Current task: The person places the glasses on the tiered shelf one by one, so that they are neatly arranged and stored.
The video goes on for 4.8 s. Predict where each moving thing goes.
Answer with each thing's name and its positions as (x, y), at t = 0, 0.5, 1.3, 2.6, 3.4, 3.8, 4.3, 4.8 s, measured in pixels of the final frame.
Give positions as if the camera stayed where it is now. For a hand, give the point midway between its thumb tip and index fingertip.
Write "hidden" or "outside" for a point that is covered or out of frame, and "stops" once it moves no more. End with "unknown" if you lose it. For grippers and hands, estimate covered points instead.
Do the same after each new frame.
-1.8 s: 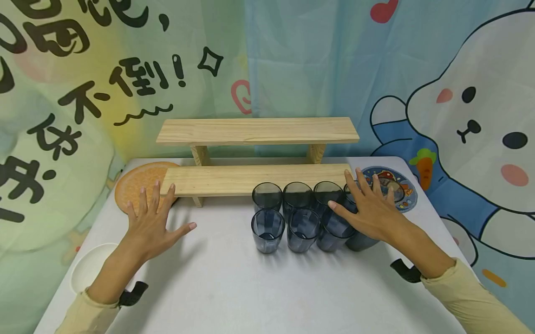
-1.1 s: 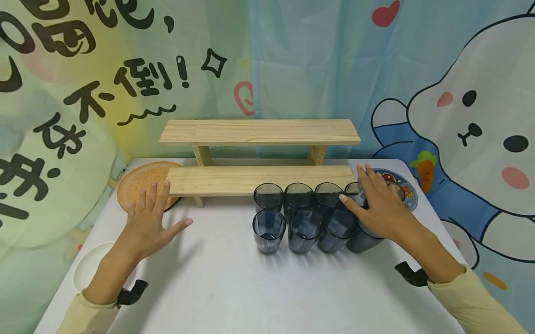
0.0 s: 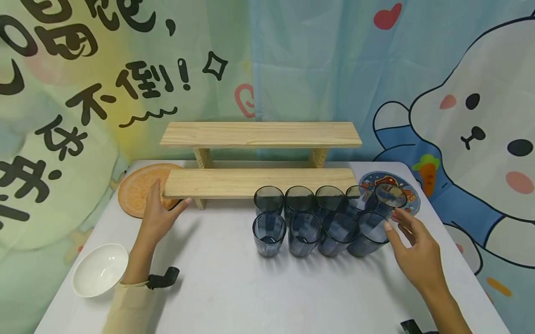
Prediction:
blue translucent glass: (370, 235) (370, 235) (369, 234) (379, 228) (387, 165) (369, 131) (353, 114) (350, 113)
right hand: (395, 213) (386, 219) (375, 225) (386, 216) (395, 153) (375, 121) (359, 103) (354, 102)

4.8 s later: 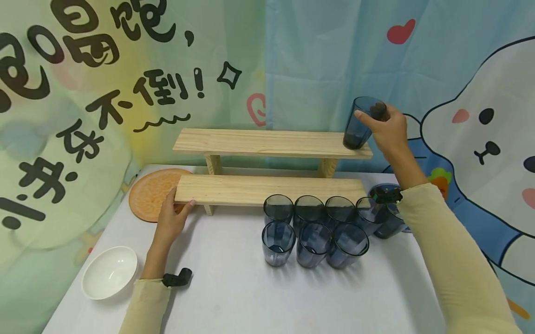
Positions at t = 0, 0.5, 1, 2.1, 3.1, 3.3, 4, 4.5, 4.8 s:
blue translucent glass: (347, 246) (347, 246) (347, 246) (347, 246) (348, 246) (348, 246) (350, 246) (369, 212) (363, 169)
right hand: (365, 113) (366, 112) (382, 107) (368, 223) (351, 234) (351, 235) (354, 233) (373, 198) (369, 155)

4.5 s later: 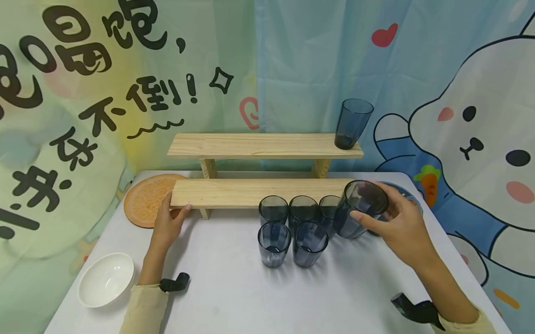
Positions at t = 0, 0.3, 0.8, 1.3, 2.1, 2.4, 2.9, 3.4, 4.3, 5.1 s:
blue translucent glass: (359, 209) (353, 168) (324, 132) (314, 125) stops
right hand: (363, 195) (358, 153) (330, 117) (318, 113) (319, 109) (321, 109) (328, 104) (333, 170) (314, 232) (313, 235)

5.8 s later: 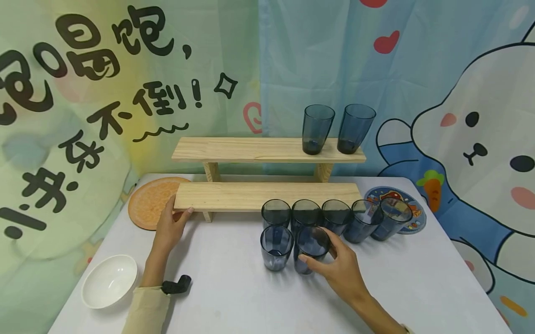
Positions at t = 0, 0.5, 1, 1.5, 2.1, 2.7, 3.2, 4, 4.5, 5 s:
blue translucent glass: (311, 250) (314, 221) (304, 169) (287, 140) (276, 127) stops
right hand: (314, 238) (317, 208) (306, 156) (291, 130) (280, 118) (281, 114) (282, 114) (293, 141) (290, 219) (282, 237)

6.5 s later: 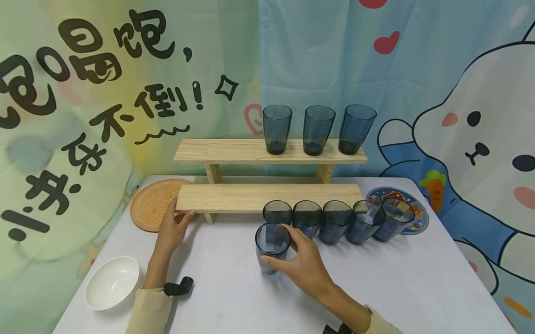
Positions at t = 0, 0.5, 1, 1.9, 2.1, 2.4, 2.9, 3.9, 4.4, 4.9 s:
blue translucent glass: (272, 248) (257, 212) (243, 159) (238, 127) stops
right hand: (276, 237) (262, 199) (247, 150) (242, 114) (243, 112) (242, 113) (243, 115) (246, 121) (321, 139) (393, 183)

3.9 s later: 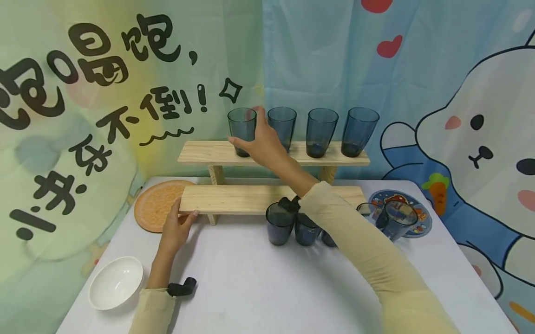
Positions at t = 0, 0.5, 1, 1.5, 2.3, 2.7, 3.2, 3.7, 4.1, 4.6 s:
blue translucent glass: (398, 220) (398, 220) (398, 220) (397, 222) (396, 222) (402, 216) (400, 178) (329, 168) (269, 162) (218, 151)
right hand: (250, 123) (324, 141) (396, 185) (403, 208) (402, 213) (407, 205) (406, 170) (333, 157) (273, 152) (224, 140)

